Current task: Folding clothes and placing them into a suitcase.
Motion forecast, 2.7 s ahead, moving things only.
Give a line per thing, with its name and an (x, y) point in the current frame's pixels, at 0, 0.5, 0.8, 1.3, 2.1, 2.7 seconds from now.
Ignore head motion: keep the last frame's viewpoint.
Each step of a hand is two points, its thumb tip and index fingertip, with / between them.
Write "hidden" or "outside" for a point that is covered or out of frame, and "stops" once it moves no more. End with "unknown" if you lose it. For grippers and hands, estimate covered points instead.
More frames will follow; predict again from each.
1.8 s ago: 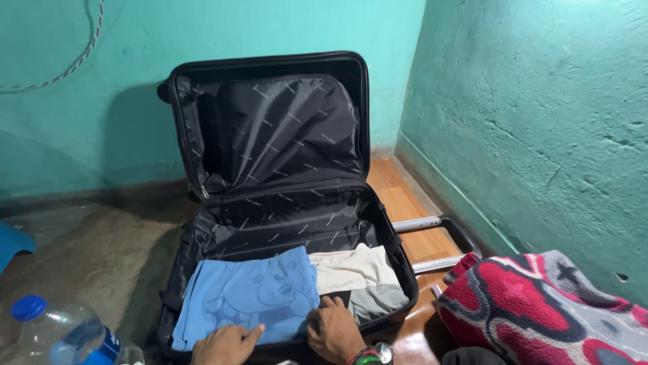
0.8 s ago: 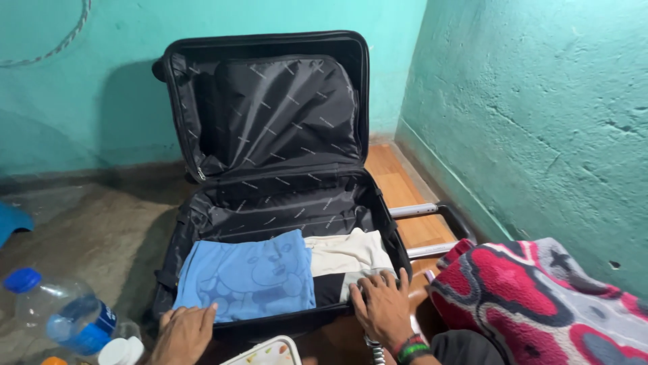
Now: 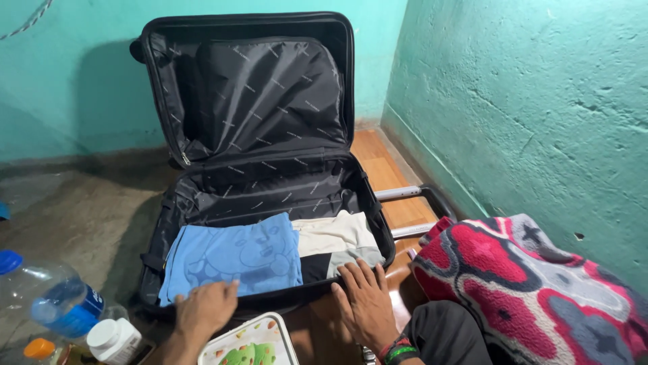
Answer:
left hand: (237, 284)/(229, 295) (298, 288)/(293, 285) (288, 285)/(291, 271) (286, 288)/(284, 278) (281, 291)/(280, 260) (281, 292)/(279, 262)
right hand: (336, 289)/(342, 268) (338, 278)/(341, 258) (315, 264)/(318, 233) (322, 266)/(328, 234) (317, 271)/(323, 240) (323, 262)/(335, 235)

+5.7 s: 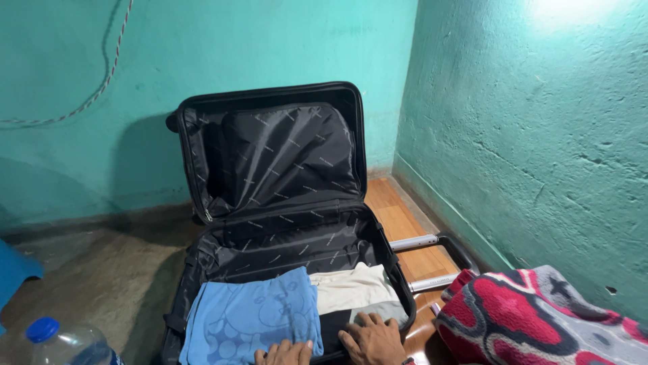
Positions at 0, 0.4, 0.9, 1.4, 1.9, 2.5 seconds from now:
left hand: (307, 346)/(301, 350) (308, 350)/(300, 352) (306, 354)/(303, 352) (307, 349)/(301, 342) (307, 348)/(310, 313) (306, 342)/(305, 307)
right hand: (342, 336)/(350, 332) (342, 340)/(349, 338) (336, 324)/(345, 294) (333, 328)/(346, 286) (346, 305)/(361, 275) (349, 303)/(354, 280)

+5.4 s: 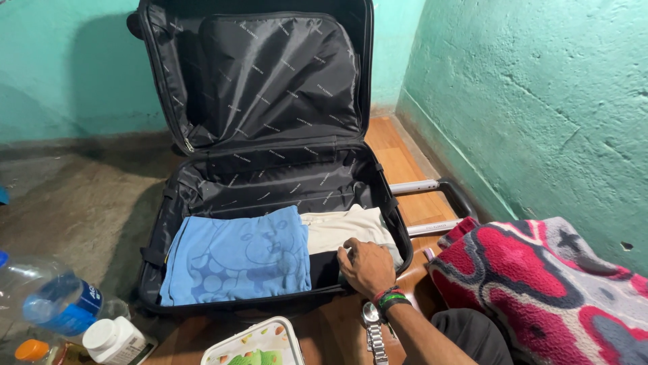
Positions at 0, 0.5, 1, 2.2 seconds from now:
right hand: (340, 251)/(347, 253) (340, 255)/(347, 254) (332, 265)/(340, 251) (338, 263)/(345, 251)

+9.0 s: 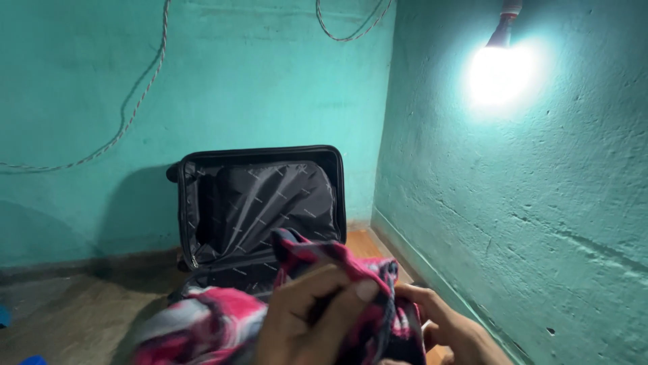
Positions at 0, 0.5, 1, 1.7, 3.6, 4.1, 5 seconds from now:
pink and grey patterned fleece blanket: (314, 314) (354, 294) (306, 360) outside outside outside outside
left hand: (373, 298)/(363, 308) (155, 250)/(177, 262) outside/(223, 325) outside/(340, 364) outside outside outside
right hand: (410, 361)/(400, 296) (524, 318)/(515, 293) unknown

